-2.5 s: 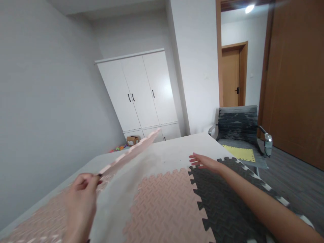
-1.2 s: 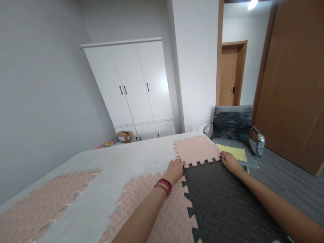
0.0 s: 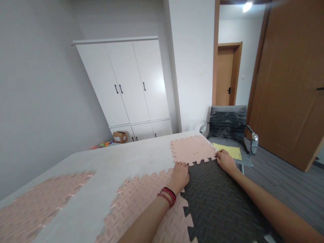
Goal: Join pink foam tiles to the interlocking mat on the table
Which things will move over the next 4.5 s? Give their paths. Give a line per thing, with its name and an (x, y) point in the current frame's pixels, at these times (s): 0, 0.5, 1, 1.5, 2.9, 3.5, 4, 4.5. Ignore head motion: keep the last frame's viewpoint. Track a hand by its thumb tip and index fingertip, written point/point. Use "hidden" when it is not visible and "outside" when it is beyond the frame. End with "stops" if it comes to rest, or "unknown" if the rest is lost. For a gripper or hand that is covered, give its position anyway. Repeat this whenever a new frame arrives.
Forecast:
pink foam tile: (43, 200) (43, 200) (43, 200) (43, 200) (43, 200) (79, 168) (101, 148) (150, 160)
left hand: (187, 173)/(188, 170) (195, 171)/(192, 167) stops
right hand: (219, 156)/(217, 156) (214, 158)/(215, 158) (199, 169)/(197, 165) (208, 169)/(206, 162) unknown

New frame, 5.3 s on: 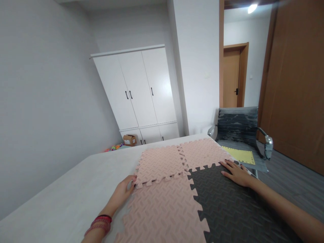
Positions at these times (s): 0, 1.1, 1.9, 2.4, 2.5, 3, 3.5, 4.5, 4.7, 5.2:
left hand: (135, 183)/(137, 182) (137, 181)/(140, 181) (141, 181)/(143, 182) (142, 185)/(146, 183) (143, 186)/(146, 185) (153, 187)/(153, 180) (153, 189)/(154, 182) (160, 184)/(169, 179) (165, 181)/(168, 179) (169, 184)/(171, 174)
right hand: (223, 172)/(221, 162) (188, 167)/(186, 165) (188, 167)/(186, 164) (187, 167)/(185, 163) (187, 167)/(185, 163) (189, 166)/(187, 167) (185, 181)/(184, 180) (180, 181)/(179, 182) (185, 177)/(182, 172) (177, 168)/(179, 165)

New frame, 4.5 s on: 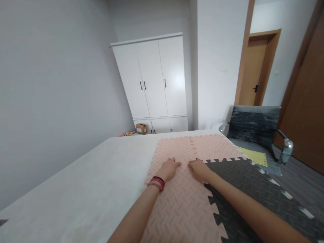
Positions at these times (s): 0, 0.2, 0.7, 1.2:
left hand: (174, 168)/(181, 165) (178, 166)/(180, 165) (183, 169)/(184, 161) (182, 168)/(184, 160)
right hand: (192, 168)/(190, 169) (196, 165)/(193, 161) (189, 157)/(191, 155) (187, 151)/(189, 150)

